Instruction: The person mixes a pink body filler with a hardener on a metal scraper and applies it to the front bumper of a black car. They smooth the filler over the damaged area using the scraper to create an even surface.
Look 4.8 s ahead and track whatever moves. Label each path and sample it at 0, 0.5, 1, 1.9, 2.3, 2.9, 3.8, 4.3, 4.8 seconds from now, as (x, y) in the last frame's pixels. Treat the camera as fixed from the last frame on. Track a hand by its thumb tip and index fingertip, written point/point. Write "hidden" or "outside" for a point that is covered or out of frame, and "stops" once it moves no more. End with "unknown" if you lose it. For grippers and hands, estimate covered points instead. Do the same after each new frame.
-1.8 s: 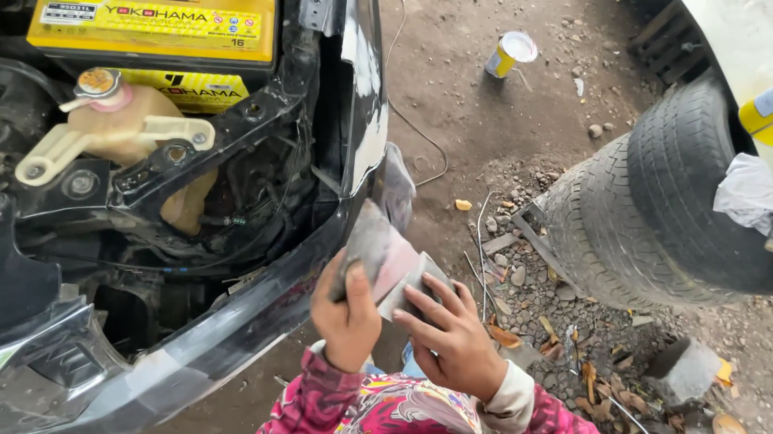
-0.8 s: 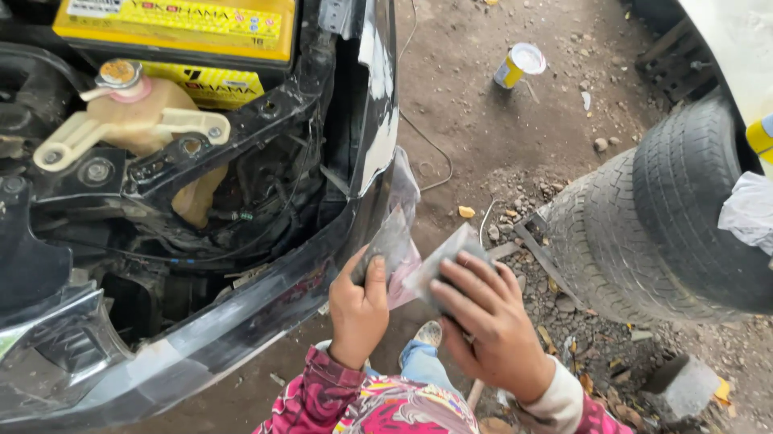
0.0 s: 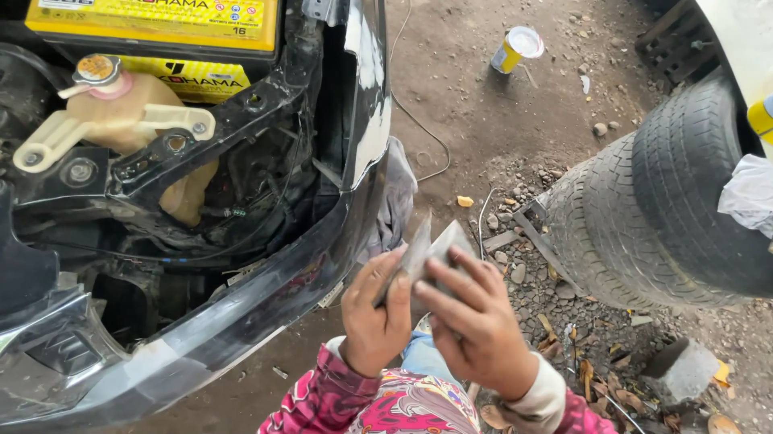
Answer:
large metal scraper with pink filler: (411, 257) (401, 275) (376, 245) (399, 272) (403, 278) (390, 268) (385, 250) (390, 261) (403, 259)
small metal scraper: (449, 256) (436, 285) (438, 271) (435, 273) (452, 255) (435, 293) (445, 264) (436, 274) (458, 247)
left hand: (400, 275)/(399, 251) (383, 258)/(392, 245) (364, 242)/(366, 232) (370, 251)/(380, 233) (403, 284)/(403, 260) (379, 255)/(390, 244) (373, 253)/(372, 244) (379, 251)/(386, 254) (401, 271)/(397, 252)
right hand: (439, 317)/(424, 286) (454, 341)/(439, 312) (439, 325)/(423, 289) (450, 330)/(435, 301) (456, 313)/(441, 273) (445, 353)/(427, 331) (433, 322)/(420, 288) (446, 334)/(428, 299) (461, 305)/(451, 262)

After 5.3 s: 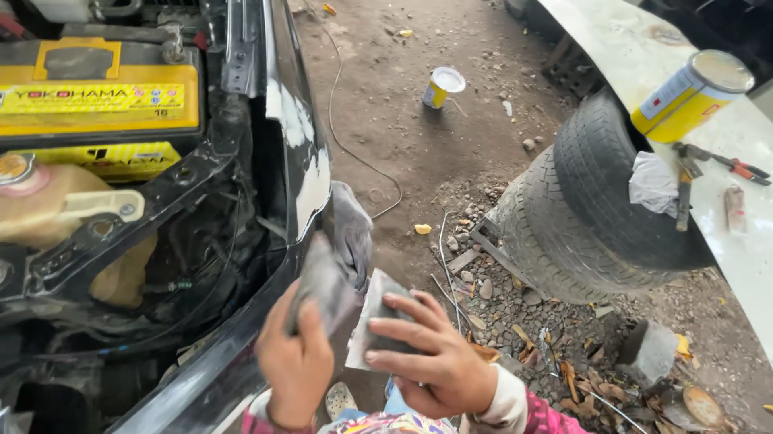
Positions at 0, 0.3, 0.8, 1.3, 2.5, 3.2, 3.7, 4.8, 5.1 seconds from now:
large metal scraper with pink filler: (319, 283) (359, 298) (349, 285) (353, 283) (376, 277) (361, 266) (375, 271) (356, 260) (365, 274)
small metal scraper: (384, 321) (415, 298) (398, 296) (405, 286) (430, 275) (420, 259) (419, 262) (424, 232) (414, 261)
left hand: (309, 301)/(300, 283) (329, 283)/(335, 265) (339, 290)/(338, 282) (345, 287)/(344, 275) (342, 273)/(348, 256) (350, 266)/(351, 257) (343, 268)/(347, 251) (343, 274)/(342, 266) (357, 277)/(353, 267)
right hand: (404, 373)/(371, 356) (435, 335)/(414, 305) (409, 349)/(389, 320) (425, 332)/(399, 306) (450, 303)/(424, 279) (442, 304)/(415, 283) (453, 291)/(428, 269) (442, 285)/(418, 265) (443, 311)/(417, 292)

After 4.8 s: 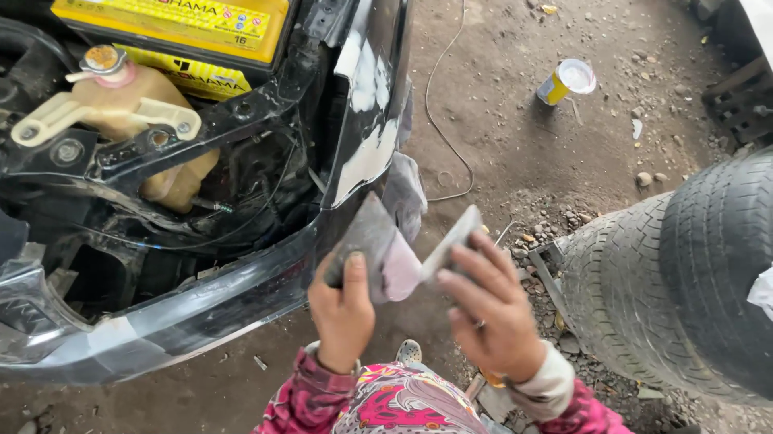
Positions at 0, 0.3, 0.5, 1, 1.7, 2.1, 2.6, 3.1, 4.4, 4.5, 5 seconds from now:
large metal scraper with pink filler: (376, 247) (379, 265) (382, 277) (379, 267) (375, 258) (384, 252) (394, 273) (389, 264) (388, 281) (402, 275) (408, 264)
small metal scraper: (453, 247) (429, 275) (434, 285) (421, 279) (436, 278) (428, 267) (431, 275) (434, 270) (484, 256) (490, 249) (450, 311)
left hand: (356, 257)/(361, 248) (369, 265)/(371, 253) (352, 261)/(360, 246) (362, 280)/(362, 254) (358, 260)/(359, 246) (374, 259)/(372, 243) (369, 258)/(375, 240) (390, 274)/(390, 246) (358, 257)/(373, 243) (368, 258)/(377, 251) (375, 252)/(379, 235)
right hand: (451, 309)/(432, 279) (439, 337)/(418, 307) (457, 323)/(436, 291) (426, 338)/(401, 312) (440, 338)/(418, 304) (437, 326)/(419, 293) (457, 329)/(436, 297) (433, 329)/(411, 296) (526, 253)/(496, 233) (535, 259)/(510, 220) (471, 320)/(453, 288)

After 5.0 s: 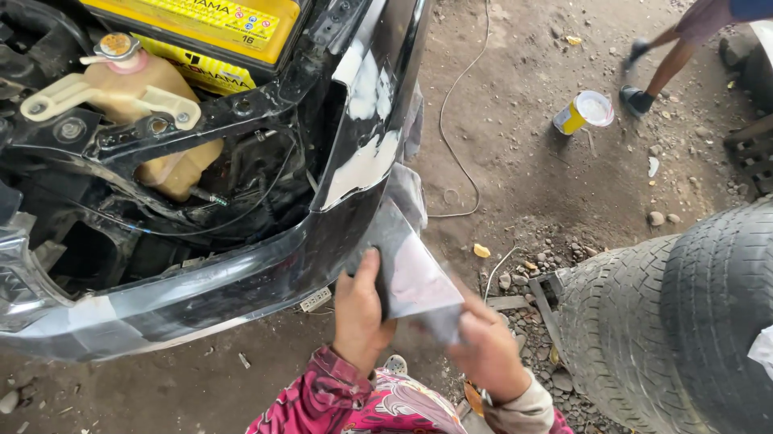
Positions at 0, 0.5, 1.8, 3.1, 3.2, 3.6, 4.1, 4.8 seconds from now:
large metal scraper with pink filler: (402, 265) (433, 253) (336, 221) (355, 287) (355, 288) (353, 287) stops
small metal scraper: (442, 316) (465, 261) (494, 246) (392, 210) (393, 210) (393, 211) (393, 213) (409, 209)
left hand: (370, 252)/(376, 235) (427, 266)/(427, 245) (305, 225)/(312, 207) (326, 301)/(329, 284) (327, 302)/(328, 285) (324, 299)/(326, 283) (322, 294)/(326, 278) (317, 299)/(320, 281)
right hand: (462, 326)/(447, 293) (465, 320)/(447, 282) (534, 236)/(507, 227) (406, 188)/(392, 200) (406, 188)/(391, 200) (407, 189)/(391, 201) (406, 189)/(391, 204) (427, 181)/(411, 197)

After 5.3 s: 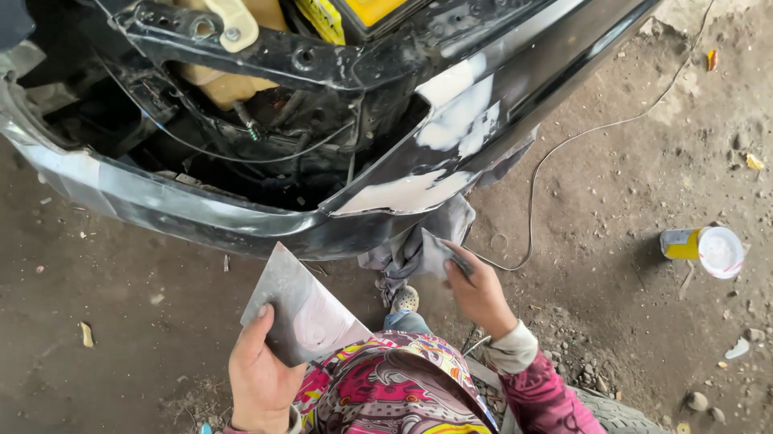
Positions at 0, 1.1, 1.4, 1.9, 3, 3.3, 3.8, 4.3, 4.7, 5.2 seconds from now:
large metal scraper with pink filler: (300, 309) (298, 304) (300, 303) (299, 300) (373, 359) (419, 376) (446, 353) (455, 351) stops
small metal scraper: (440, 254) (430, 217) (435, 218) (460, 225) (509, 279) (528, 244) (484, 182) (482, 173) (485, 171) (492, 162)
left hand: (263, 311)/(279, 292) (262, 300)/(282, 284) (264, 298)/(283, 282) (263, 296)/(283, 279) (342, 366)/(350, 352) (396, 383)/(402, 368) (424, 360)/(429, 349) (435, 358)/(441, 346) stops
right hand: (447, 265)/(440, 248) (434, 248)/(429, 211) (442, 248)/(435, 212) (469, 237)/(465, 211) (523, 279)/(508, 268) (543, 255)/(536, 243) (494, 189)/(488, 173) (493, 181)/(485, 165) (496, 178)/(489, 165) (505, 172)/(499, 157)

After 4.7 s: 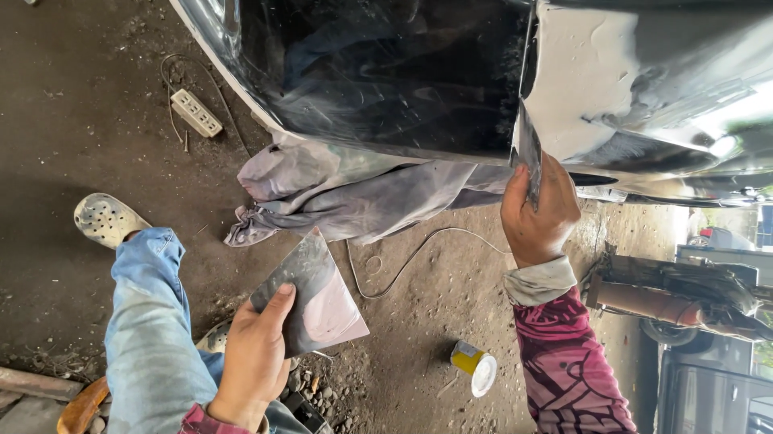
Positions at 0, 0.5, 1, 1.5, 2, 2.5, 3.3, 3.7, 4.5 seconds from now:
small metal scraper: (527, 152) (531, 154) (530, 159) (530, 162) (527, 164) (526, 166) (525, 171) (528, 170) (540, 199)
left hand: (284, 288)/(295, 283) (287, 287)/(301, 279) (290, 287)/(301, 278) (292, 286)/(304, 280) (293, 287)/(304, 277) (292, 285)/(304, 279) (293, 285)/(305, 277) (293, 281)/(305, 275) (293, 275)/(307, 271)
right hand: (526, 167)/(539, 149) (528, 172)/(542, 155) (528, 175)/(541, 158) (527, 176)/(539, 157) (524, 180)/(536, 161) (521, 180)/(533, 162) (524, 184)/(535, 165) (526, 182)/(535, 164) (534, 212)/(542, 198)

